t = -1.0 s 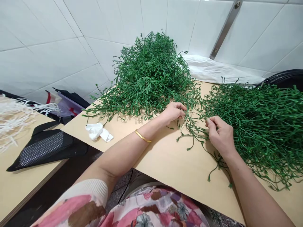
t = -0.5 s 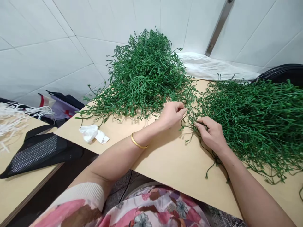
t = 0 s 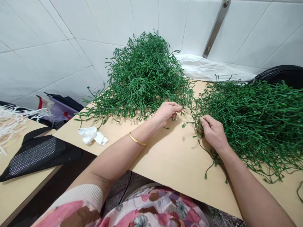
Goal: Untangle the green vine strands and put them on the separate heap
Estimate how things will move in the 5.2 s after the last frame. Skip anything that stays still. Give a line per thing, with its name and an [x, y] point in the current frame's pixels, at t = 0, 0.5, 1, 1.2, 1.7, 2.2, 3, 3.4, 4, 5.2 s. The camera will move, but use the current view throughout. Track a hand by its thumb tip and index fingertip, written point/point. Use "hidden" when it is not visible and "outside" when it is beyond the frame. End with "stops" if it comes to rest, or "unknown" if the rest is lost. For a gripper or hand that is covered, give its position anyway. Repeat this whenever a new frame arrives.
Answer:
small tangle of green vine strands: [194, 120] [193, 122] [194, 123] [193, 122] [190, 129] [190, 128] [195, 126] [195, 128] [192, 119] [192, 123]
left hand: [184, 109]/[180, 110] [179, 107]/[178, 109] [194, 121]/[189, 125] [191, 121]/[187, 124] [187, 127]/[187, 129] [190, 120]/[192, 122] [193, 120]/[191, 118] [195, 123]/[192, 123] [189, 114]/[186, 114] [194, 117]/[188, 118]
right hand: [200, 120]/[200, 126] [199, 121]/[197, 126] [198, 122]/[195, 122] [202, 120]/[197, 122] [193, 124]/[192, 126] [198, 121]/[198, 125] [207, 116]/[201, 113] [195, 123]/[194, 125] [203, 119]/[200, 116] [204, 117]/[200, 116]

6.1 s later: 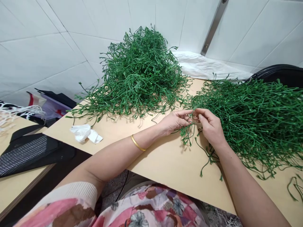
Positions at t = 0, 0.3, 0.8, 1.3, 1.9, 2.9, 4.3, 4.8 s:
small tangle of green vine strands: [188, 127] [187, 126] [188, 128] [187, 128] [183, 129] [182, 130] stops
left hand: [190, 125]/[196, 111] [188, 122]/[191, 105] [188, 124]/[193, 108] [189, 121]/[191, 108] [187, 124]/[191, 107] [186, 127]/[191, 114] [186, 127]/[190, 118] [188, 129]/[191, 119]
right hand: [199, 115]/[194, 112] [191, 119]/[192, 120] [190, 125]/[185, 120] [191, 123]/[186, 122] [189, 127]/[188, 120] [188, 127]/[184, 124] [189, 127]/[186, 124] [188, 129]/[187, 124]

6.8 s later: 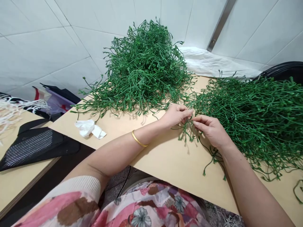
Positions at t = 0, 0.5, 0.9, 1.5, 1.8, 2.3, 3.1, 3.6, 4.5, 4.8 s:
left hand: [196, 112]/[188, 119] [197, 120]/[191, 119] [193, 121]/[190, 121] [189, 121]/[191, 122] [189, 121]/[188, 122] [187, 124]/[187, 124] [190, 125]/[188, 126] [194, 121]/[191, 122] [194, 120]/[188, 124] [195, 118]/[190, 123]
right hand: [192, 123]/[191, 122] [197, 117]/[196, 121] [194, 119]/[192, 119] [193, 121]/[191, 121] [191, 121]/[190, 120] [191, 126]/[186, 122] [195, 125]/[192, 125] [204, 112]/[203, 121] [192, 123]/[191, 126] [192, 122]/[191, 127]

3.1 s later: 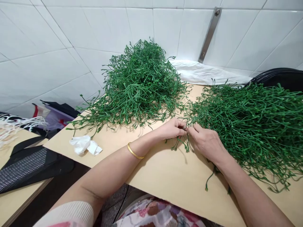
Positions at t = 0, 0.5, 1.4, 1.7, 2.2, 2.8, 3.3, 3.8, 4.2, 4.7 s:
small tangle of green vine strands: [184, 138] [186, 134] [183, 137] [181, 137] [179, 124] [183, 131] [185, 131] [188, 132] [191, 134] [187, 131]
left hand: [187, 135]/[186, 137] [192, 131]/[188, 132] [192, 130]/[185, 135] [192, 128]/[188, 133] [186, 116]/[185, 119] [186, 119]/[188, 122] [187, 120]/[190, 122] [191, 121]/[193, 124] [191, 131]/[194, 127] [191, 123]/[188, 128]
right hand: [193, 134]/[190, 135] [200, 122]/[200, 130] [190, 133]/[189, 136] [190, 132]/[190, 136] [210, 118]/[206, 126] [202, 127]/[199, 120] [188, 133]/[185, 127] [191, 131]/[187, 127] [194, 131]/[190, 130] [195, 131]/[189, 129]

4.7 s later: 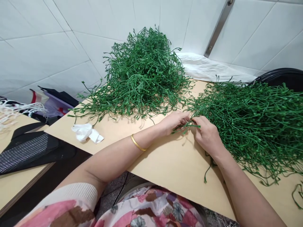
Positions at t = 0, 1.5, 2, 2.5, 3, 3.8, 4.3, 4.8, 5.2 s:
small tangle of green vine strands: [187, 125] [182, 117] [188, 122] [180, 115] [184, 122] [191, 128] [190, 123] [186, 123] [190, 124]
left hand: [192, 117]/[189, 122] [193, 109]/[187, 114] [191, 115]/[188, 118] [186, 112]/[183, 113] [191, 115]/[189, 117] [196, 118]/[192, 125] [192, 116]/[187, 118] [191, 113]/[187, 117] [190, 120]/[189, 117]
right hand: [196, 125]/[189, 123] [214, 114]/[208, 122] [193, 122]/[192, 122] [211, 116]/[214, 111] [185, 126]/[185, 128] [192, 122]/[192, 132] [202, 119]/[199, 121] [192, 126]/[189, 122] [198, 123]/[194, 124]

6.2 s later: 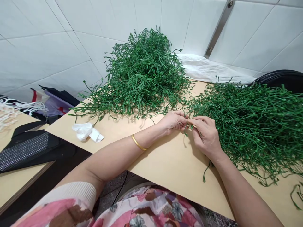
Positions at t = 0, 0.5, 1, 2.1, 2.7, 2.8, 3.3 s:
right hand: [193, 127]/[187, 122] [197, 127]/[188, 118] [194, 126]/[195, 128] [192, 126]/[191, 126] [195, 131]/[188, 127] [195, 131]/[189, 125] [195, 122]/[191, 125]

